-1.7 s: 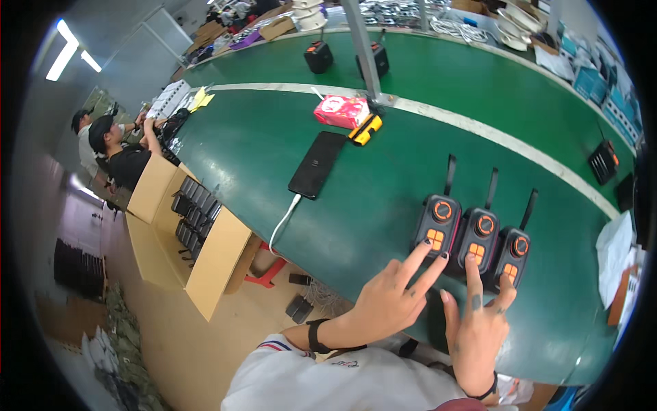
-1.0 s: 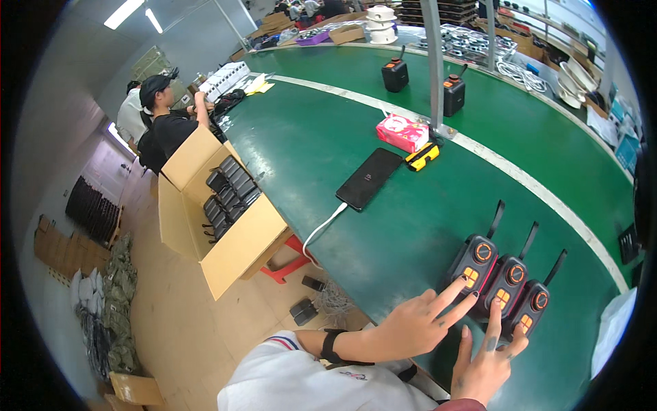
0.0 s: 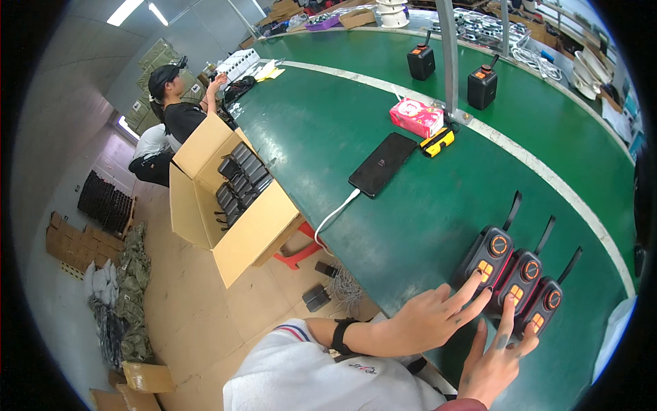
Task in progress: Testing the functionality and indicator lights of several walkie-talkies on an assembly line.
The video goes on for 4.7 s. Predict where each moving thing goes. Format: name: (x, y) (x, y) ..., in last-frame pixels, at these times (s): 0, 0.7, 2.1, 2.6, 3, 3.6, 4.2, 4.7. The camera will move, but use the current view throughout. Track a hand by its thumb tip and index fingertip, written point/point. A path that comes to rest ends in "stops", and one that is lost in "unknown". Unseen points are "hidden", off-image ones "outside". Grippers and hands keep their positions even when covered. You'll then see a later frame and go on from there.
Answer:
black walkie-talkie with orange buttons: (487, 258) (487, 258) (488, 257) (481, 264) (489, 258) (525, 97) (577, 162) (577, 162)
black walkie-talkie with orange buttons: (519, 282) (519, 282) (509, 291) (503, 284) (515, 283) (549, 104) (596, 175) (596, 175)
black walkie-talkie with orange buttons: (540, 307) (540, 307) (527, 319) (591, 260) (605, 191) (639, 205) stops
black walkie-talkie with orange buttons: (483, 87) (483, 87) (483, 87) (483, 87) (483, 87) (483, 87) (585, 122) (636, 239)
black walkie-talkie with orange buttons: (421, 62) (421, 62) (421, 62) (421, 62) (421, 62) (421, 62) (489, 78) (556, 160)
left hand: (455, 314)/(483, 291) (450, 307)/(482, 286) (490, 304)/(541, 255) (489, 286)/(528, 233) (484, 289)/(526, 238) (511, 130)/(521, 84) (488, 87)/(479, 62) (518, 176)/(517, 142)
right hand: (484, 330)/(513, 301) (485, 328)/(507, 300) (503, 327)/(550, 263) (592, 239)/(610, 203) (597, 175)/(611, 160) (549, 161)/(563, 122) (556, 149)/(567, 108) (555, 227)/(588, 198)

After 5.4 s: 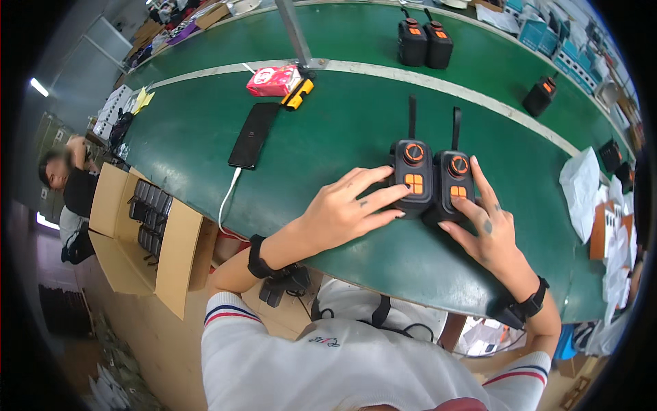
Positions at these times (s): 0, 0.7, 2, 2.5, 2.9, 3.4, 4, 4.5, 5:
left hand: (389, 215)/(399, 196) (395, 223)/(414, 196) (397, 227)/(418, 198) (398, 227)/(417, 199) (397, 226)/(417, 201) (397, 227)/(418, 199) (400, 226)/(418, 202) (397, 228)/(418, 194) (396, 224)/(416, 187)
right hand: (444, 226)/(454, 202) (449, 230)/(462, 201) (450, 222)/(462, 195) stops

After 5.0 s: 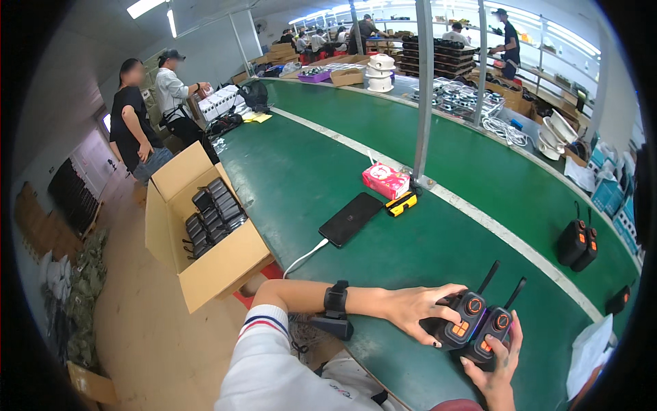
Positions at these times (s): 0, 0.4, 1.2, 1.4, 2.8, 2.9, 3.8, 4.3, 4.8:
left hand: (430, 344)/(461, 323) (431, 344)/(463, 327) (428, 345)/(456, 334) (427, 346)/(451, 333) (439, 346)/(464, 328) (439, 344)/(465, 325) (440, 345)/(463, 326) (439, 345)/(461, 327) (436, 344)/(457, 329)

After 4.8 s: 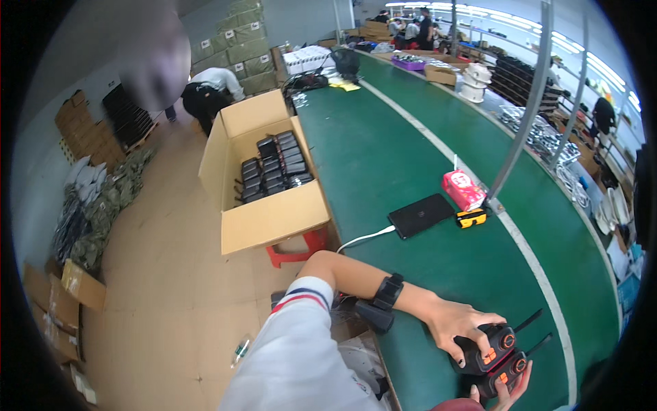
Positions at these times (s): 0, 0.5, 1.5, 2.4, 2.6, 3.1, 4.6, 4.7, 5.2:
black walkie-talkie with orange buttons: (505, 373) (508, 376) (507, 373) (583, 324) (590, 277) (585, 277) (590, 302) stops
black walkie-talkie with orange buttons: (489, 347) (495, 349) (495, 347) (577, 303) (579, 256) (576, 262) (582, 290) stops
left hand: (454, 365)/(479, 358) (450, 363)/(478, 358) (450, 363)/(476, 358) (552, 320)/(579, 284) (566, 270)/(580, 243) (557, 282)/(565, 243) (471, 401)/(516, 354) (475, 401)/(521, 354) (480, 389)/(502, 375)
right hand: (476, 387)/(504, 375) (474, 389)/(500, 378) (472, 391)/(496, 383) (549, 336)/(592, 310) (564, 285)/(595, 261) (564, 284)/(581, 279) (495, 372)/(529, 349) (508, 371)/(546, 349) outside

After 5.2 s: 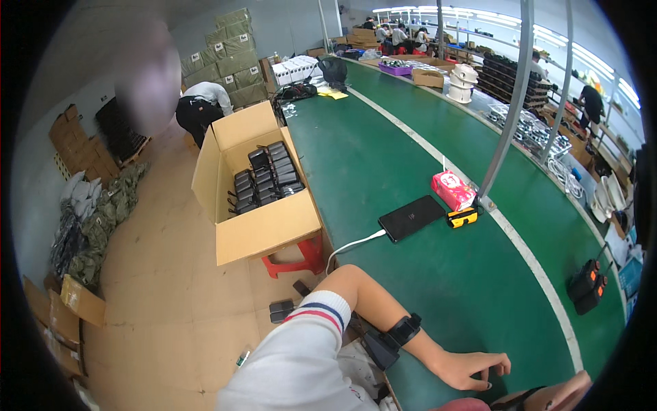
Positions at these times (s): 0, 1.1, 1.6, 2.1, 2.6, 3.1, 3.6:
left hand: (482, 386)/(504, 370) (423, 225)/(418, 204) (424, 229)/(422, 206) (426, 227)/(425, 207) (425, 226)/(424, 207) (425, 226)/(426, 206) (505, 303)/(526, 269)
right hand: outside outside/(506, 407) (512, 410)/(511, 404) outside/(510, 406) (508, 410)/(506, 405) outside/(502, 410) outside

